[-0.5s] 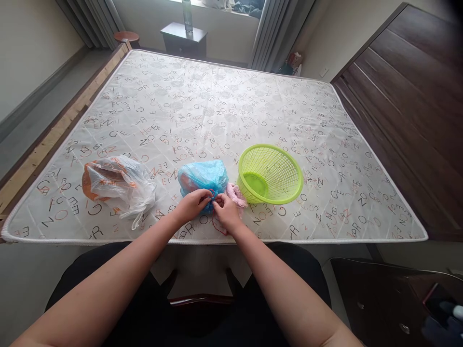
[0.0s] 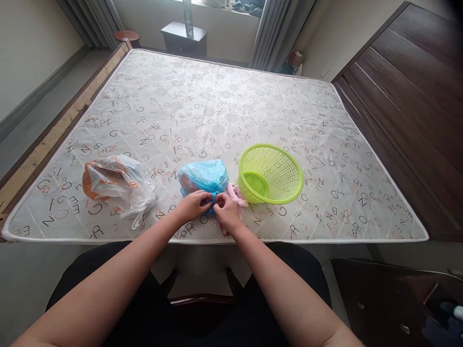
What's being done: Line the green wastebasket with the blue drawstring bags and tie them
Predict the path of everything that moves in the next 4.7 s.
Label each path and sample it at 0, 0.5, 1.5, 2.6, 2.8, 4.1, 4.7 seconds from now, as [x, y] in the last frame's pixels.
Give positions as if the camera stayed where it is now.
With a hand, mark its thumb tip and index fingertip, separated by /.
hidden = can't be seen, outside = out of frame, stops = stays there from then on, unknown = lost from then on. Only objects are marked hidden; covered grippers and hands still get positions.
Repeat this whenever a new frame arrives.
left hand: [211, 203]/[213, 202] [211, 202]/[206, 207] [210, 198]/[208, 199] [212, 203]/[209, 207] [213, 203]/[209, 208] [212, 206]/[209, 211] [211, 206]/[208, 212]
right hand: [216, 205]/[215, 201] [212, 205]/[215, 205] [214, 205]/[216, 205] [211, 206]/[214, 209] [211, 207]/[215, 209] [211, 211]/[213, 212] [210, 212]/[213, 213]

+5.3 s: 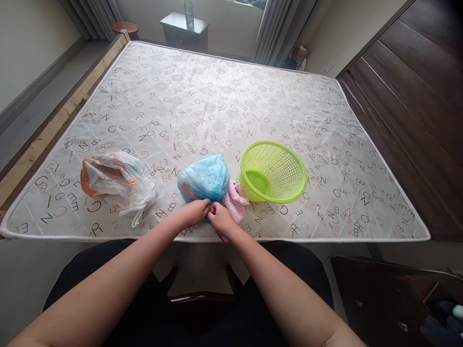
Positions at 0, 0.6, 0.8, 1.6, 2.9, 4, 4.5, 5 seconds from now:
left hand: [209, 207]/[209, 211] [210, 204]/[208, 209] [211, 202]/[209, 207] [210, 203]/[209, 208] [213, 197]/[201, 202] [214, 199]/[213, 198] [212, 200]/[213, 200] [213, 202]/[209, 206]
right hand: [210, 213]/[212, 213] [210, 209]/[213, 211] [210, 207]/[213, 209] [210, 208]/[212, 210] [215, 194]/[218, 203] [213, 198]/[213, 198] [213, 198]/[212, 200] [212, 199]/[213, 204]

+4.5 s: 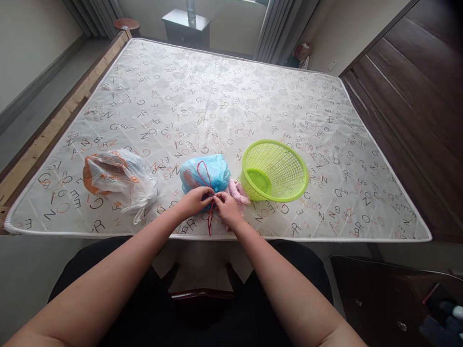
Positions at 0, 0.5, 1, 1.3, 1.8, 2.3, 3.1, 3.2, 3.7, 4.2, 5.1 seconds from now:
left hand: [214, 198]/[214, 198] [214, 201]/[210, 204] [211, 208]/[209, 210] [214, 204]/[210, 209] [212, 206]/[209, 207] [210, 200]/[208, 200] [210, 198]/[208, 199] [210, 199]/[208, 200] [213, 209]/[211, 210] [209, 217]/[208, 218] [211, 211]/[210, 213]
right hand: [214, 197]/[213, 199] [213, 197]/[214, 202] [211, 205]/[212, 209] [212, 199]/[214, 206] [211, 199]/[214, 207] [211, 197]/[213, 204] [219, 191]/[220, 199] [219, 190]/[221, 199] [219, 190]/[221, 199] [211, 197]/[214, 205] [212, 197]/[214, 204]

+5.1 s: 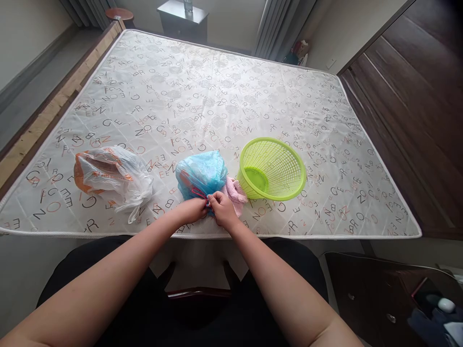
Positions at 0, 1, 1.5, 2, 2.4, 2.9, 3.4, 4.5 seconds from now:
right hand: [209, 195]/[211, 202] [208, 196]/[209, 205] [204, 202]/[205, 209] [200, 208]/[202, 213] [200, 209]/[202, 214] [200, 209]/[202, 214] [200, 209]/[203, 213] [219, 192]/[218, 196]

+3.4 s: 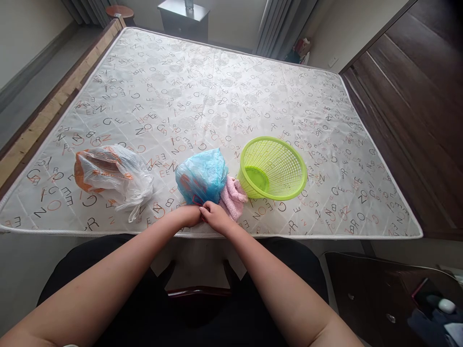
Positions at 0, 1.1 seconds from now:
right hand: [200, 208]/[203, 213] [220, 191]/[219, 195]

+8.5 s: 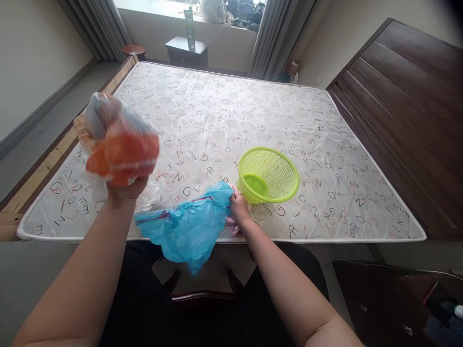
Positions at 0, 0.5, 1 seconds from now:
blue drawstring bag: [192, 225] [202, 225] [216, 225]

